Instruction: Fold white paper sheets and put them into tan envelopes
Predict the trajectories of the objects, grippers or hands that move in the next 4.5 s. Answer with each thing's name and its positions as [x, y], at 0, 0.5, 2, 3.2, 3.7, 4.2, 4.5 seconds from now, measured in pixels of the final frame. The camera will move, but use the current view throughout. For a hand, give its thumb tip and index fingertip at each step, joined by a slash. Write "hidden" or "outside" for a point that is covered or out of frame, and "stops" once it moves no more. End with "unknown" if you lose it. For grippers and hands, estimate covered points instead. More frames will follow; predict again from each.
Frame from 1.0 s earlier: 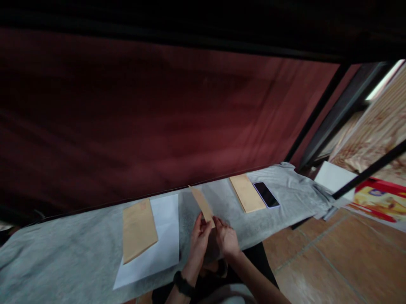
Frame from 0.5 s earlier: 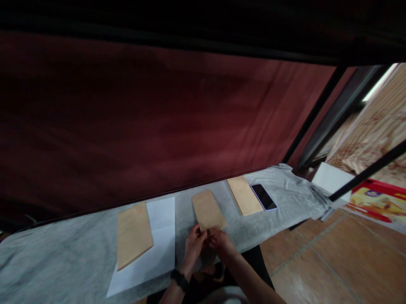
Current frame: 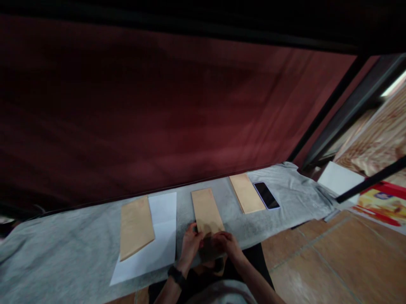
tan envelope: [207, 213] [206, 210] [207, 213] [205, 211] [195, 210] [198, 215] [198, 217]
left hand: [204, 231]/[201, 225] [211, 223]/[213, 214] [213, 252]/[214, 232] [208, 235]/[211, 230] [204, 221]/[207, 228] [196, 233]/[197, 235] [198, 236]/[197, 238]
right hand: [217, 233]/[212, 235] [214, 244]/[210, 230] [220, 245]/[217, 229] [219, 227]/[220, 222] [216, 223]/[212, 221] [212, 228]/[213, 230] [215, 230]/[215, 225]

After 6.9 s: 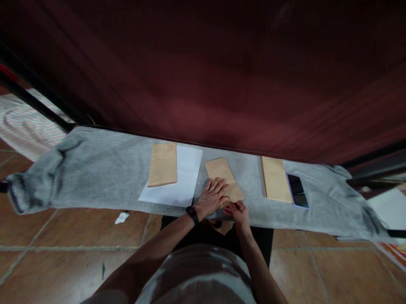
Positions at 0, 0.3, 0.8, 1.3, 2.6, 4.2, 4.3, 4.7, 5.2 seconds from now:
tan envelope: [224, 180] [232, 177] [278, 174] [278, 178] stops
white paper sheet: [178, 176] [178, 176] [178, 176] [178, 176] [178, 177] hidden [219, 183] stops
left hand: [228, 199]/[230, 187] [223, 197]/[224, 182] [223, 197]/[224, 183] [223, 198]/[223, 186] [197, 201]/[192, 187] [186, 187]/[189, 178] [195, 187]/[196, 178] [214, 184]/[218, 174] [215, 169]/[217, 161]
right hand: [227, 201]/[232, 206] [238, 199]/[239, 205] [280, 194]/[281, 201] [280, 193]/[280, 201] [265, 198]/[265, 201] unknown

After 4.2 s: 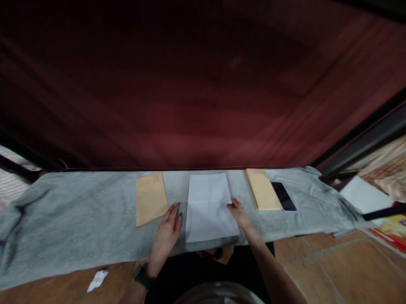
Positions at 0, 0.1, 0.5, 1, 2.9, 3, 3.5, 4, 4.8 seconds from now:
white paper sheet: hidden [211, 205] [209, 204] [209, 204] [211, 200] [212, 196] [217, 162] [210, 208] [208, 213]
left hand: [177, 218]/[179, 207] [187, 216]/[187, 205] [206, 208]/[209, 196] [205, 192]/[205, 183] [203, 194]/[200, 192] [204, 192]/[202, 189] [192, 170]/[189, 170] [188, 213]/[198, 208] [186, 255]/[202, 233]

